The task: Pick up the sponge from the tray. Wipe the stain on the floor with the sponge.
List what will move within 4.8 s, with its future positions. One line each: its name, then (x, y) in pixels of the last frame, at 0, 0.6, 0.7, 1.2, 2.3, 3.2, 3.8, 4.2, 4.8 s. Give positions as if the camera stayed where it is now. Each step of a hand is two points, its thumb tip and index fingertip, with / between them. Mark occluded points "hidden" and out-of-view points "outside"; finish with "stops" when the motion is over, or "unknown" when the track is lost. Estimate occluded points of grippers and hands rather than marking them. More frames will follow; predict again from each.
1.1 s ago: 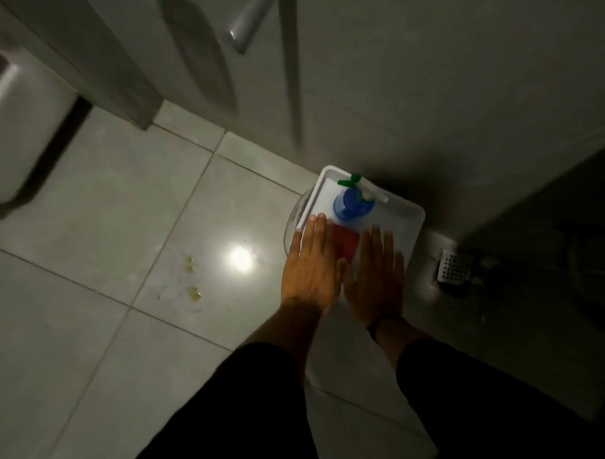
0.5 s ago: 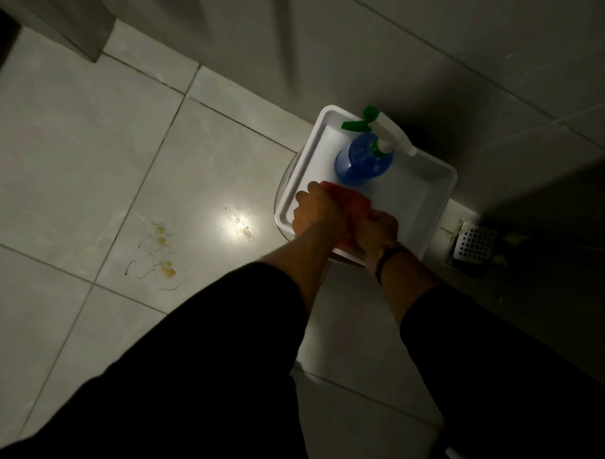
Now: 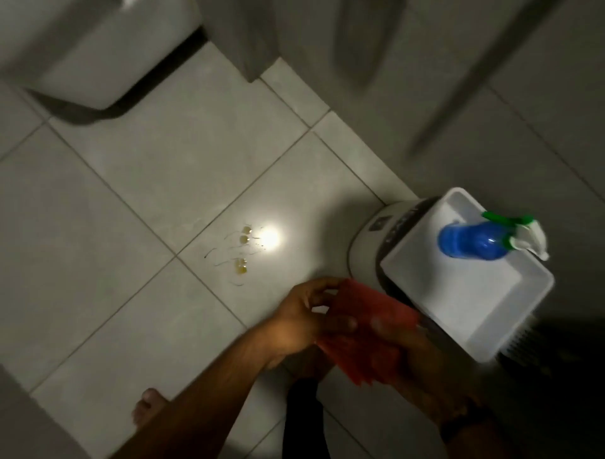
red sponge cloth: (367, 330) (258, 225) (255, 207) (191, 252) (258, 281) (187, 263) (214, 285) (202, 239) (216, 232)
left hand: (344, 326)/(342, 289) (185, 288)/(168, 274) stops
right hand: (351, 315)/(325, 293) (255, 224)/(255, 209) (256, 215)/(259, 195) (189, 269)/(192, 243) (253, 290)/(261, 264) (193, 278)/(186, 255) (216, 303)/(213, 281) (203, 254)/(203, 227) (212, 251)/(215, 227)

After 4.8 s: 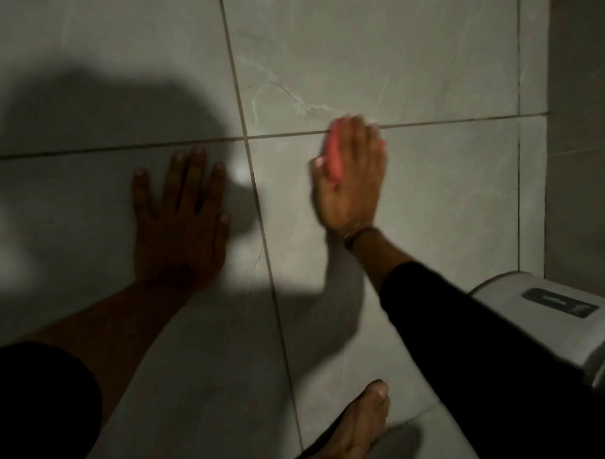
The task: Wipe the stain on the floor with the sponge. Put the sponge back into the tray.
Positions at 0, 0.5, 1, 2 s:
red sponge cloth: (352, 153) (354, 208) (397, 221) outside
left hand: (220, 214)/(211, 163) (219, 214)/(210, 163) (221, 214)/(214, 164) outside
right hand: (310, 178)/(335, 142) (329, 213)/(358, 182) (359, 233)/(385, 206) outside

